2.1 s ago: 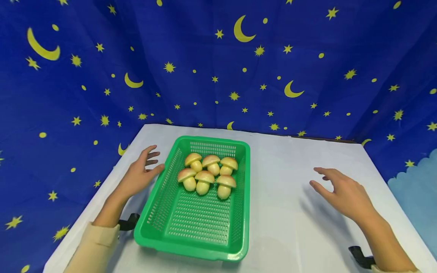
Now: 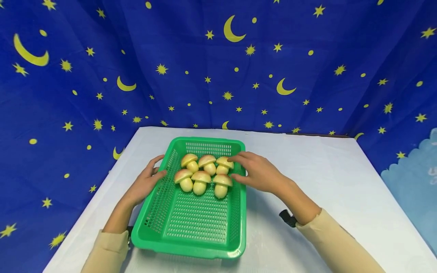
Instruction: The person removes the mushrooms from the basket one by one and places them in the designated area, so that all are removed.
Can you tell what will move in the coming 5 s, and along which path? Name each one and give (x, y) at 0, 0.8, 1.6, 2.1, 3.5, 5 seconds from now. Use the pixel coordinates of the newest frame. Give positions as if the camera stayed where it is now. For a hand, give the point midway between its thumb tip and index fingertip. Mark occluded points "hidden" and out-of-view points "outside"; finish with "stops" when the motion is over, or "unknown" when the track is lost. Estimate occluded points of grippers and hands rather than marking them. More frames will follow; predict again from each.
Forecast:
yellow toy mushroom: (221, 185) (221, 185) (220, 186) (221, 182) (228, 165) (257, 151)
right hand: (228, 169) (217, 177) (220, 182) (218, 179) (226, 162) (256, 147)

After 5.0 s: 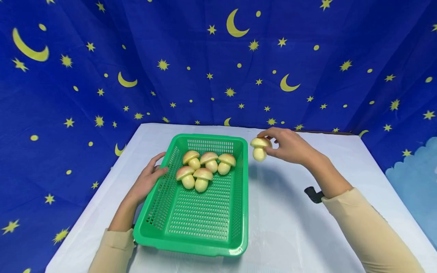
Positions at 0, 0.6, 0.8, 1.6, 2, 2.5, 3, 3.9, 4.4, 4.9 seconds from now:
yellow toy mushroom: (259, 149) (255, 163) (255, 164) (258, 169) (258, 169) stops
right hand: (259, 145) (254, 158) (253, 160) (255, 164) (255, 165) (256, 163) (252, 155) (241, 150) (230, 150) (223, 153)

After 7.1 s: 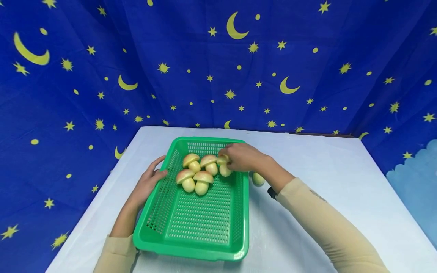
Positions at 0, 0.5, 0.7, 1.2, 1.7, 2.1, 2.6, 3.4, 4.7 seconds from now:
yellow toy mushroom: (225, 165) (227, 164) (228, 163) (229, 162) (232, 159) (236, 155) (249, 152) (266, 155) (281, 170)
right hand: (223, 162) (225, 161) (226, 159) (226, 159) (229, 154) (234, 151) (247, 148) (263, 151) (279, 166)

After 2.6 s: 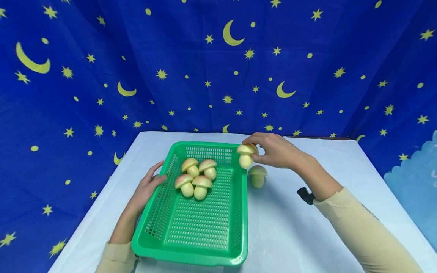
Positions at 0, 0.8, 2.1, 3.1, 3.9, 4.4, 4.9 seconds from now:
yellow toy mushroom: (246, 155) (261, 158) (277, 173) stops
right hand: (244, 152) (261, 155) (277, 169) (274, 173) (267, 167) (261, 160) (246, 155)

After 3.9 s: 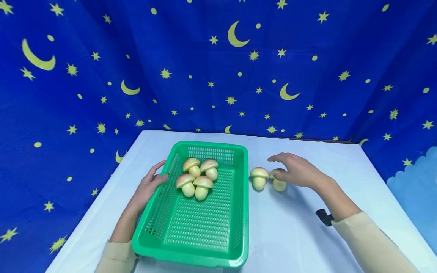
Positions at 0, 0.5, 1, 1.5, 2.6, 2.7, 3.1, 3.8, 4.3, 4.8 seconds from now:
right hand: (269, 169) (263, 162) (249, 157) (237, 156) (219, 160) (218, 160) (213, 165) (208, 165) stops

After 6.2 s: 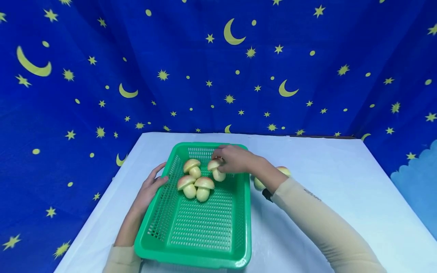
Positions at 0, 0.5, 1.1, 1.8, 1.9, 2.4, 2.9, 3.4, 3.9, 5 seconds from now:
yellow toy mushroom: (216, 169) (219, 167) (224, 165) (232, 163) (233, 163) (242, 161) (249, 161) (260, 162) (272, 163) (286, 169)
right hand: (214, 165) (217, 163) (222, 160) (230, 159) (231, 159) (240, 157) (249, 156) (260, 158) (272, 159) (287, 165)

